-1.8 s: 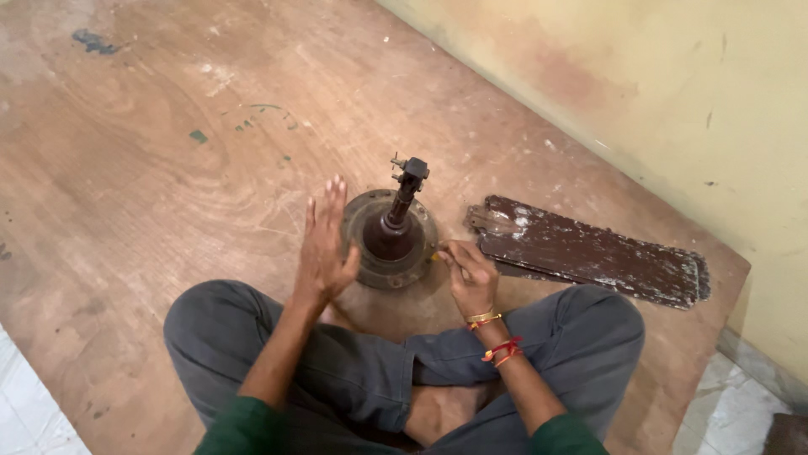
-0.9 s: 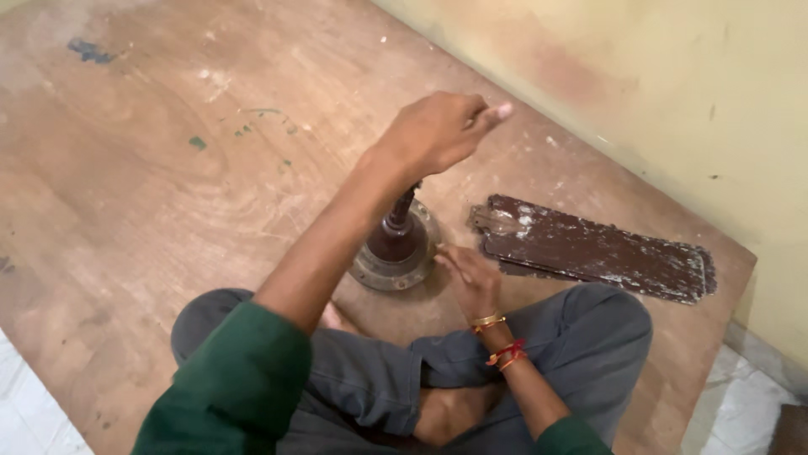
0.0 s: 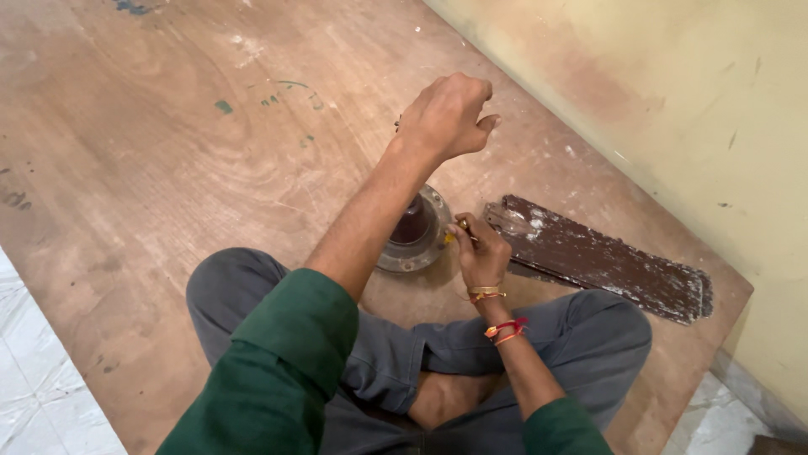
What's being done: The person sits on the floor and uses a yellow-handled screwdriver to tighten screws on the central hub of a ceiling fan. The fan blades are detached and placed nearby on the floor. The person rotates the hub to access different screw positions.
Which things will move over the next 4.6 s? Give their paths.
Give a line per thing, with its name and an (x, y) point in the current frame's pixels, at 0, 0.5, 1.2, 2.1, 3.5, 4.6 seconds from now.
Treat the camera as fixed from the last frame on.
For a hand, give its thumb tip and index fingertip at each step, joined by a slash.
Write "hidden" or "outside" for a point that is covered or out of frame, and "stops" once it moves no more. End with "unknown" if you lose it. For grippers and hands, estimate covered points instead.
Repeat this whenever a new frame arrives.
yellow-handled screwdriver: (456, 233) (453, 232) (448, 228) (452, 232) (465, 220) (455, 213)
left hand: (490, 121)/(472, 110) (486, 122)/(471, 108) (497, 117)/(483, 101) (507, 121)/(493, 104) (499, 118)/(486, 102) (508, 136)/(485, 126)
right hand: (452, 225)/(460, 217) (457, 225)/(459, 210) (441, 231)/(446, 213) (448, 232)/(456, 215) (467, 216)/(479, 201) (456, 211)/(454, 190)

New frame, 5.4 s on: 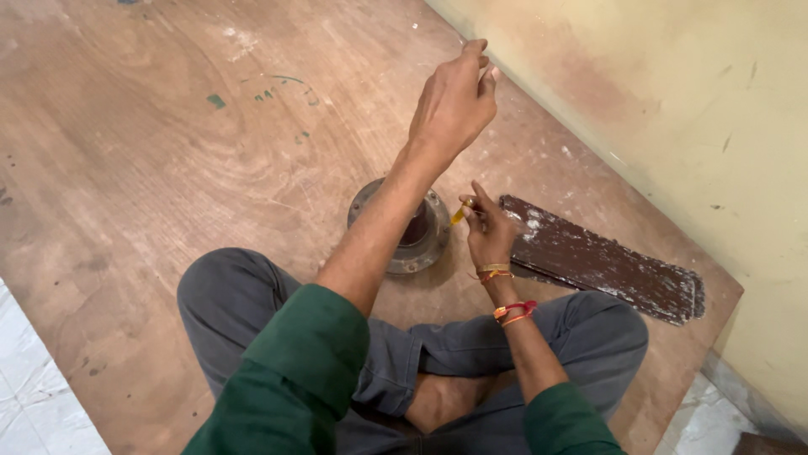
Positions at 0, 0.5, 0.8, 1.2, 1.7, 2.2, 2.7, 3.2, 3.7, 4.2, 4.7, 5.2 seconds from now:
yellow-handled screwdriver: (461, 212) (460, 212) (455, 213) (475, 235) (458, 250) (454, 253) stops
left hand: (491, 73)/(478, 39) (492, 85)/(478, 47) (502, 84)/(488, 58) (505, 87)/(486, 60) (494, 88)/(475, 51) (500, 93)/(478, 59) (506, 98)/(485, 63) (516, 102)/(495, 70) stops
right hand: (465, 209)/(472, 183) (467, 208)/(470, 185) (453, 212)/(465, 183) (462, 239)/(466, 227) (444, 246)/(450, 243) (445, 250)/(454, 248) (447, 248)/(449, 240) (447, 251)/(444, 239) stops

